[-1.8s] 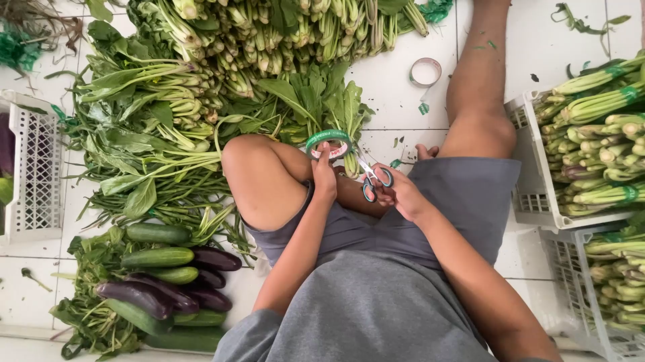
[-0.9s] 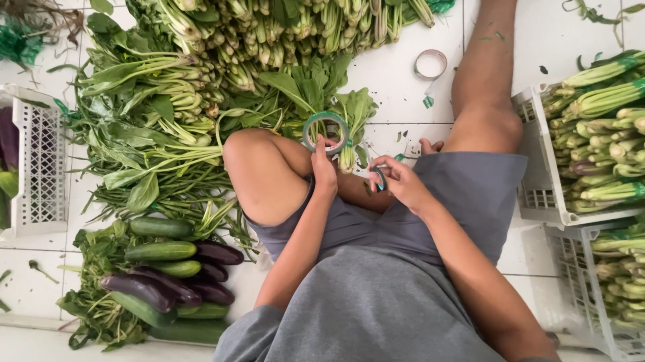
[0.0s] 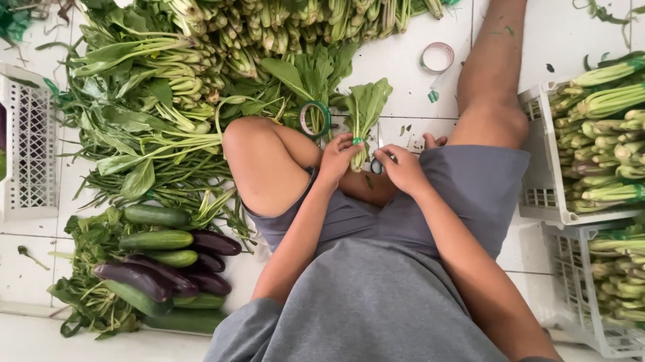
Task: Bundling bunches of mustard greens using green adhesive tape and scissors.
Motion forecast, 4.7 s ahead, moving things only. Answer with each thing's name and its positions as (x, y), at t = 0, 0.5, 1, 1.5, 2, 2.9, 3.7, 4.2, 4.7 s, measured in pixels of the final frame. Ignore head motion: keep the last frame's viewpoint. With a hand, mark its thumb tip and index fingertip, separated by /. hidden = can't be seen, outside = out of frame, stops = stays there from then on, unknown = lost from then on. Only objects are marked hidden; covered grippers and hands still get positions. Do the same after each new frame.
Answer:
scissors: (379, 158) (393, 149) stops
bunch of mustard greens: (364, 119) (367, 115) (392, 117) (398, 125) (452, 123) outside outside outside hidden
left hand: (364, 145)/(354, 135) (365, 142)/(352, 131) (364, 143)/(372, 138) (385, 156)/(378, 149) (402, 162)/(401, 154) (643, 196)/outside (600, 196)/(614, 189) (560, 189)/(574, 175) (449, 112)/(453, 92)
right hand: (377, 154)/(376, 156) (373, 157)/(373, 154) (388, 150)/(395, 125) (391, 122)/(410, 114) (425, 125)/(456, 114) outside outside outside (489, 52)/(491, 24)

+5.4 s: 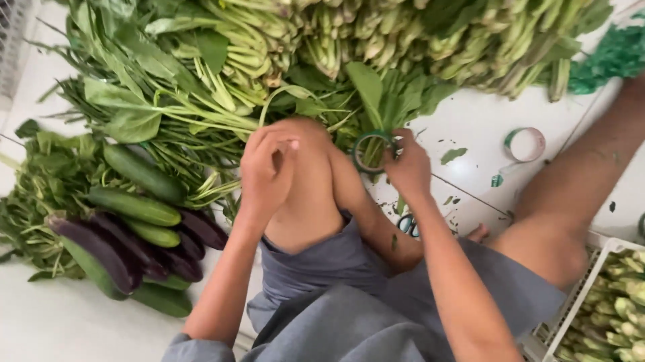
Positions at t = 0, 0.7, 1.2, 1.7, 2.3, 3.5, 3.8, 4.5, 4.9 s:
green adhesive tape roll: (374, 153) (375, 135) (398, 132) hidden hidden (392, 234) (376, 233) stops
bunch of mustard greens: (388, 106) (351, 92) (356, 94) (403, 136) (406, 132) (338, 150) (330, 180) (333, 185) (336, 183)
left hand: (296, 144)/(301, 140) (361, 145)/(339, 126) (370, 131)/(365, 132) (394, 176)/(391, 180) (394, 175)/(383, 187) (355, 187)/(350, 172) (358, 208)/(349, 207) (368, 217)/(355, 212) (366, 214)/(354, 211)
right hand: (389, 152)/(395, 135) (389, 149)/(396, 132) (388, 145)/(384, 140) (405, 138)/(400, 126) (404, 143)/(410, 120) (410, 204)/(409, 182) (396, 211)/(391, 190) (401, 204)/(393, 194) (384, 207)/(390, 200)

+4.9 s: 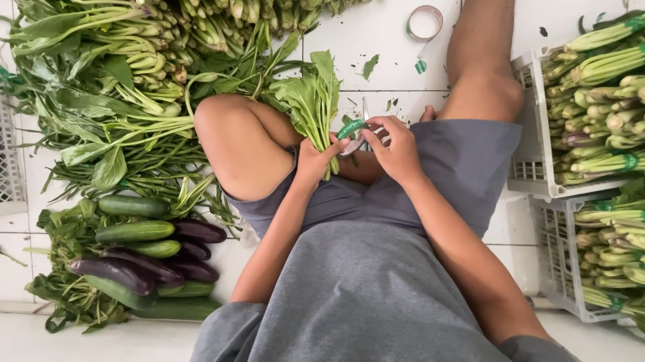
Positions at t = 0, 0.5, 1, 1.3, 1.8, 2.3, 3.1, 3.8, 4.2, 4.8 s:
green adhesive tape roll: (352, 136) (348, 146) (346, 146) (342, 139) (343, 141) (352, 133) (356, 140) (359, 136) (353, 152) (352, 152)
bunch of mustard greens: (313, 113) (312, 117) (310, 117) (303, 116) (304, 116) (313, 108) (336, 111) (331, 108) (322, 105) (323, 105)
left hand: (348, 143)/(337, 144) (337, 138)/(326, 143) (335, 137)/(324, 141) (325, 131)/(315, 137) (324, 132)/(316, 137) (354, 148)/(339, 146) (354, 153)/(346, 156) (348, 151)/(341, 144) (348, 147)/(339, 149) (349, 141)/(341, 145)
right hand: (362, 130)/(367, 123) (369, 130)/(363, 127) (370, 140)/(356, 124) (357, 154)/(359, 119) (372, 147)/(359, 120) (368, 137)/(363, 117) (363, 138)/(360, 127) (358, 140)/(369, 131) (353, 148)/(361, 143) (360, 147)/(358, 142)

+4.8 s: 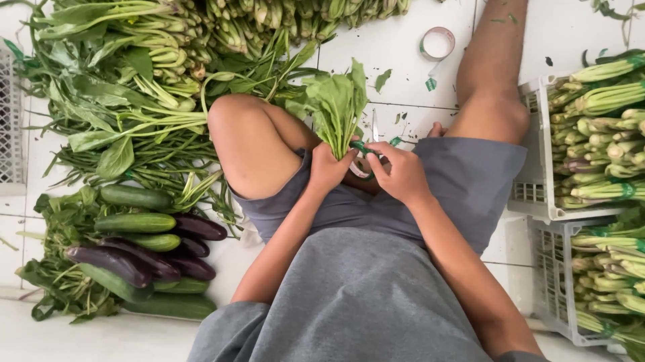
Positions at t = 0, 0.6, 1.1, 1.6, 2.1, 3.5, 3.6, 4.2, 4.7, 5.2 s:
green adhesive tape roll: (362, 160) (364, 166) (365, 168) (365, 167) (364, 167) (363, 160) (363, 161) (366, 157) (368, 174) (362, 174)
bunch of mustard greens: (337, 113) (346, 115) (350, 115) (348, 114) (349, 114) (346, 115) (346, 116) (338, 115) (311, 101) (292, 98)
left hand: (359, 149)/(351, 153) (358, 152)/(353, 153) (357, 155)/(352, 154) (355, 152)/(353, 153) (349, 153)/(348, 152) (354, 151)/(350, 152) (354, 151)/(349, 152) (356, 148)/(347, 154) (335, 133)/(340, 146) (331, 119)/(331, 109)
right hand: (371, 156)/(369, 150) (376, 159)/(374, 153) (378, 159)/(379, 159) (377, 155)/(380, 161) (382, 152)/(378, 138) (397, 160)/(398, 165) (394, 163)/(396, 161) (381, 157)/(391, 148) (385, 161)/(395, 147) (375, 166)/(385, 153)

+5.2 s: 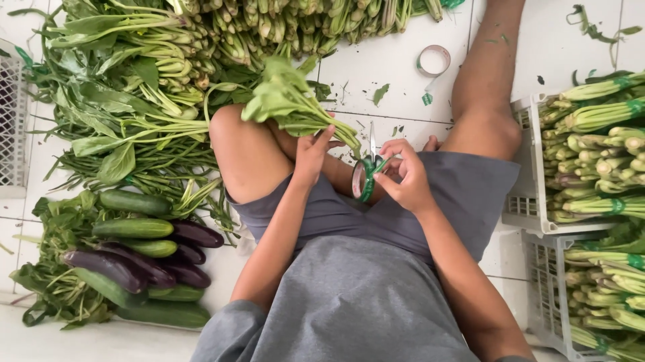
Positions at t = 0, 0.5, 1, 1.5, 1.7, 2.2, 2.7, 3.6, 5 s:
bunch of mustard greens: (296, 106) (324, 133) (323, 136) (324, 141) (323, 142) (322, 139) (324, 142) stops
left hand: (334, 127)/(333, 117) (371, 165)/(364, 149) (379, 160)/(361, 148) (377, 166)/(362, 155) (373, 164)/(361, 151) (372, 169)/(364, 145) (384, 161)/(367, 147) (379, 178)/(369, 156) (375, 175)/(362, 160)
right hand: (376, 172)/(385, 160) (368, 170)/(378, 158) (373, 159)/(384, 143) (371, 159)/(388, 136) (376, 158)/(388, 138) (376, 159)/(385, 148) (374, 161)/(380, 156) (376, 147)/(386, 147) (386, 157)/(369, 153)

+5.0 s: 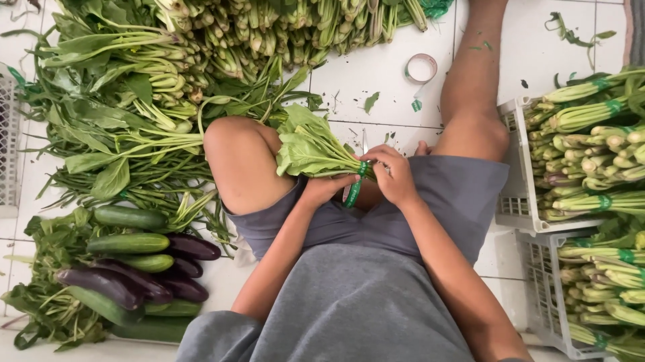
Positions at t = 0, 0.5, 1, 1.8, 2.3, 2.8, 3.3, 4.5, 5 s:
green adhesive tape roll: (351, 193) (350, 191) (348, 188) (347, 180) (346, 180) (344, 181) (347, 181) (352, 180) (356, 173)
bunch of mustard greens: (319, 150) (319, 145) (328, 135) (336, 132) (336, 134) (334, 136) (333, 138) (340, 146) (346, 138)
left hand: (367, 181)/(354, 166) (366, 176)/(351, 157) (366, 176)/(358, 162) (363, 174)/(355, 162) (361, 168)/(357, 160) (361, 167)/(357, 162) (363, 169)/(360, 159) (369, 175)/(362, 160) (366, 168)/(359, 155)
right hand: (378, 162)/(360, 159) (361, 169)/(359, 164) (371, 161)/(365, 165) (372, 163)/(365, 158) (366, 171)/(367, 160) (366, 172)/(370, 164) (372, 167)/(368, 167) (372, 160)/(381, 178) (383, 149)/(379, 171)

